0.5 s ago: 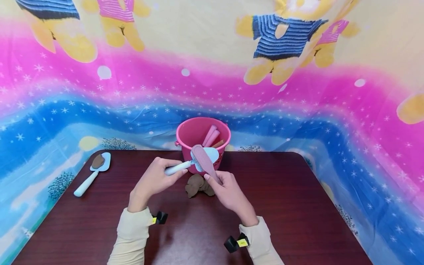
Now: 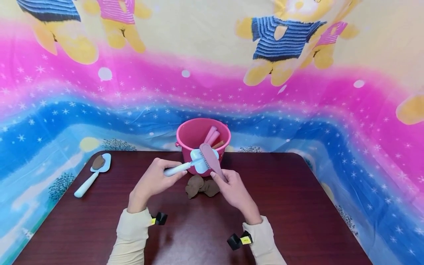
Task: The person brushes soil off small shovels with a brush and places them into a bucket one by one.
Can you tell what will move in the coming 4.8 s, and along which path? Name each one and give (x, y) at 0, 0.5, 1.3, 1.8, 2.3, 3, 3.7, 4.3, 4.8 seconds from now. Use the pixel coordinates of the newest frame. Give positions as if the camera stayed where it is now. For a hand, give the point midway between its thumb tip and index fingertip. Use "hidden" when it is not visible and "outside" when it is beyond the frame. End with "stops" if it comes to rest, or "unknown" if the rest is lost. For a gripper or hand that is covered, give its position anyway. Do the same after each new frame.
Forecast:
light blue toy shovel: (193, 163) (192, 163) (186, 154) (187, 144) (184, 140) (185, 136) (183, 134) (214, 145) (214, 145)
mauve cleaning brush: (213, 161) (220, 157) (230, 165) (226, 179) (223, 183) stops
left hand: (188, 172) (186, 172) (180, 165) (182, 154) (180, 147) (183, 139) (186, 135) (173, 132) (122, 151)
right hand: (215, 180) (225, 177) (238, 183) (236, 195) (234, 198) stops

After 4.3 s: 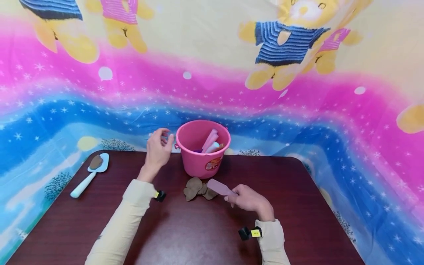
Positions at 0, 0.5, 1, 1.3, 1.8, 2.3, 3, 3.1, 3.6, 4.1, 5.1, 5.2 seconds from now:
light blue toy shovel: (93, 174) (93, 174) (92, 173) (93, 174) (94, 173) (95, 174) (128, 178) (135, 178) (166, 190) (190, 186) (188, 181) (188, 182)
mauve cleaning brush: (221, 188) (220, 187) (219, 186) (219, 186) (218, 187) (218, 186) (217, 185) (217, 184) (214, 179) (200, 177) (196, 178) (196, 179)
brown soil lump: (96, 162) (96, 162) (96, 162) (95, 162) (95, 162) (99, 163) (134, 169) (141, 170) (174, 182) (183, 180) (202, 174) (202, 175)
left hand: (173, 134) (121, 152) (89, 179) (85, 183) (84, 186) (84, 186) (113, 188) (120, 189) (151, 196) (179, 191) (181, 186) (180, 186)
right hand: (232, 203) (231, 203) (230, 203) (230, 202) (228, 203) (228, 203) (227, 201) (227, 201) (221, 196) (208, 196) (200, 195) (200, 195)

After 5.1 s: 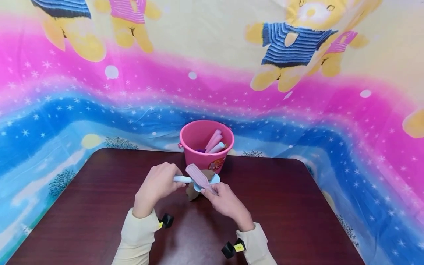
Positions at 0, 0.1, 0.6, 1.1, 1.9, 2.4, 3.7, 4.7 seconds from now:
light blue toy shovel: (194, 181) (194, 182) (191, 182) (190, 182) (187, 182) (186, 182) (179, 184) (188, 181)
mauve cleaning brush: (200, 178) (200, 179) (199, 178) (200, 177) (199, 178) (199, 179) (210, 176) (206, 176)
left hand: (185, 185) (184, 186) (182, 185) (180, 185) (176, 185) (175, 185) (168, 187) (179, 186)
right hand: (204, 195) (204, 195) (207, 197) (207, 197) (207, 197) (207, 197) (215, 193) (211, 194)

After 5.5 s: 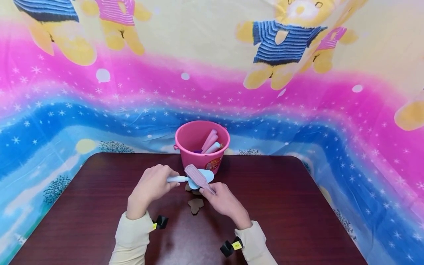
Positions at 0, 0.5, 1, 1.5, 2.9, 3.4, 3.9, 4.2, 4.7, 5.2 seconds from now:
light blue toy shovel: (189, 180) (185, 177) (186, 176) (187, 177) (190, 176) (186, 175) (183, 175) (182, 174) (183, 174) (187, 176)
mauve cleaning brush: (199, 178) (207, 174) (215, 172) (213, 171) (201, 175) (204, 175) (210, 172) (214, 171) (224, 169) (223, 169)
left hand: (180, 183) (176, 181) (174, 180) (177, 181) (181, 179) (176, 179) (172, 178) (171, 177) (171, 179) (174, 183)
right hand: (203, 196) (212, 190) (220, 188) (218, 188) (206, 194) (209, 192) (217, 190) (220, 189) (230, 187) (231, 187)

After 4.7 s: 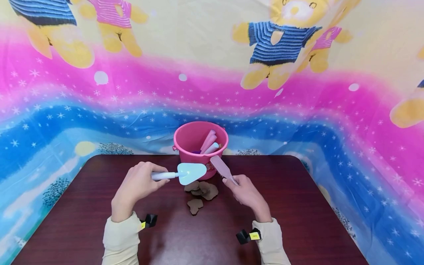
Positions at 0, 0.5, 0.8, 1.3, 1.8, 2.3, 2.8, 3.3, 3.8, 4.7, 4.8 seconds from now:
light blue toy shovel: (182, 174) (185, 177) (186, 177) (193, 173) (195, 171) (197, 170) (195, 167) (191, 166) stops
mauve cleaning brush: (223, 169) (222, 169) (221, 168) (221, 167) (217, 165) (207, 168) (208, 166) (212, 164) (219, 161) (215, 162) (213, 162)
left hand: (169, 179) (172, 184) (177, 185) (182, 183) (188, 183) (191, 182) (190, 177) (185, 177) (179, 177) stops
right hand: (229, 187) (229, 187) (229, 186) (227, 185) (222, 183) (212, 186) (211, 186) (214, 184) (222, 181) (218, 183) (216, 183)

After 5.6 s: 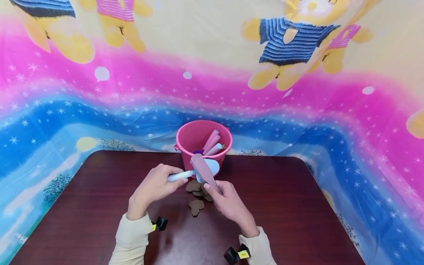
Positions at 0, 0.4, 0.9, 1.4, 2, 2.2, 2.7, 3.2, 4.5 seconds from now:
mauve cleaning brush: (204, 171) (202, 173) (204, 171) (207, 170) (215, 166) (218, 165) (225, 163) (214, 165) (213, 166)
right hand: (208, 192) (206, 194) (207, 192) (210, 190) (217, 186) (220, 185) (227, 182) (217, 187) (215, 188)

